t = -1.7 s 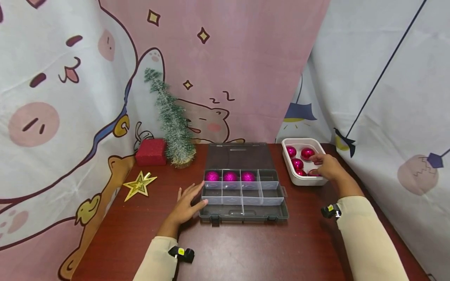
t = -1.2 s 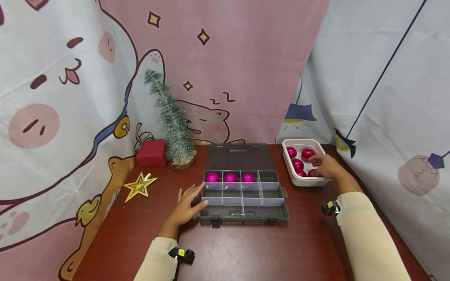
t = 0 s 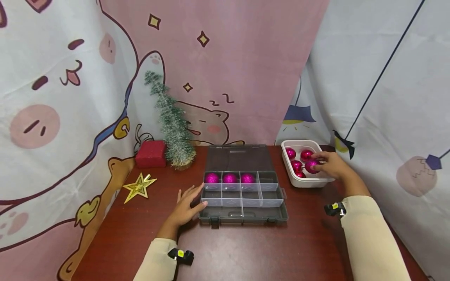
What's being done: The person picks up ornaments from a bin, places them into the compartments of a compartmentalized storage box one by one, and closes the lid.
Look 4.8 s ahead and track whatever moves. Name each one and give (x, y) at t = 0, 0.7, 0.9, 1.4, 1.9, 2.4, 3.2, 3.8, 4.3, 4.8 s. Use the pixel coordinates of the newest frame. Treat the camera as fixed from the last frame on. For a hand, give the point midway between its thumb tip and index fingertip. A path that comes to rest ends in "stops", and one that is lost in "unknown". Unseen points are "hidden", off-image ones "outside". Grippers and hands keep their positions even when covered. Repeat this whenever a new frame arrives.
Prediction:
glittery magenta ball ornament: (311, 166) (303, 157) (299, 158) (284, 159) (276, 164) (270, 170) (268, 176) stops
right hand: (318, 163) (309, 156) (305, 156) (291, 158) (283, 163) (279, 169) (276, 174) (274, 176) (275, 177) (280, 171)

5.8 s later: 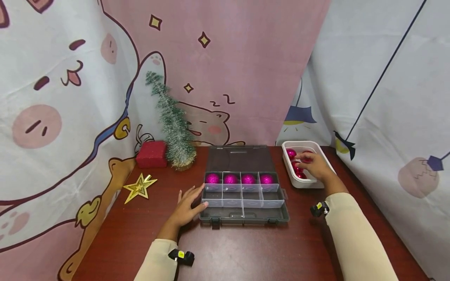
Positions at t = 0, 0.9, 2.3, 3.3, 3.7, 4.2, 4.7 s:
shiny pink ball ornament: (297, 167) (297, 165) (301, 156) (283, 161) (269, 161) (252, 167) (240, 169)
right hand: (301, 162) (302, 165) (307, 155) (290, 160) (275, 157) (258, 162) (243, 167)

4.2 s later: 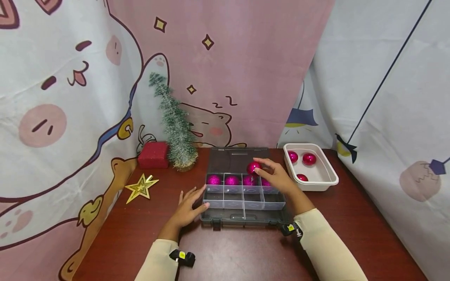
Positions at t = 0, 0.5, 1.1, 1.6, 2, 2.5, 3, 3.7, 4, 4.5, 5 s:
shiny pink ball ornament: (254, 169) (242, 171) (229, 180) (219, 187) (216, 190) (215, 192) stops
right hand: (259, 164) (245, 169) (232, 180) (221, 187) (219, 190) (219, 192) (219, 193) (225, 187) (234, 182) (261, 170) (291, 163)

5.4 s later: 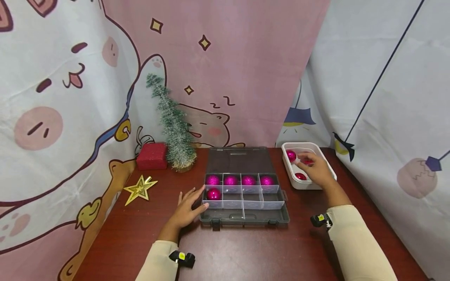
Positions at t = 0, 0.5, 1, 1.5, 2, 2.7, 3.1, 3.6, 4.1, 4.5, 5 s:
shiny pink ball ornament: (300, 176) (300, 176) (300, 176) (300, 175) (301, 174) (299, 162) (299, 167) (300, 170) (294, 172) (271, 170) (248, 172)
right hand: (302, 160) (305, 162) (304, 173) (305, 176) (305, 173) (307, 160) (308, 165) (308, 169) (296, 173) (275, 170) (250, 173)

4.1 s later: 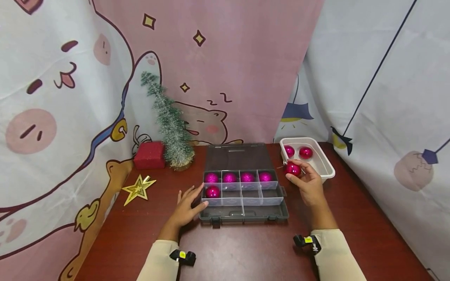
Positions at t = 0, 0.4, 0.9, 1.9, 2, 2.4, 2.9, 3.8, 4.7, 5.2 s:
shiny pink ball ornament: (293, 169) (270, 167) (247, 169) (233, 187) (233, 187) (232, 189) stops
right hand: (295, 169) (273, 167) (249, 170) (236, 188) (236, 188) (235, 190) (236, 190) (236, 190) (254, 174) (282, 158)

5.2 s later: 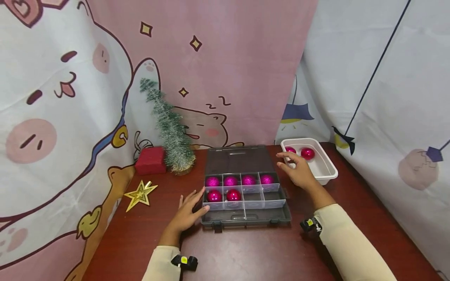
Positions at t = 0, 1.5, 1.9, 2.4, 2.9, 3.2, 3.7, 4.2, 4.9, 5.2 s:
shiny pink ball ornament: (290, 152) (291, 151) (291, 152) (292, 153) (292, 154) (293, 154) (299, 148) (298, 147) (274, 167) (264, 177)
right hand: (282, 159) (297, 153) (297, 154) (297, 155) (297, 155) (299, 155) (305, 148) (304, 148) (280, 168) (271, 178)

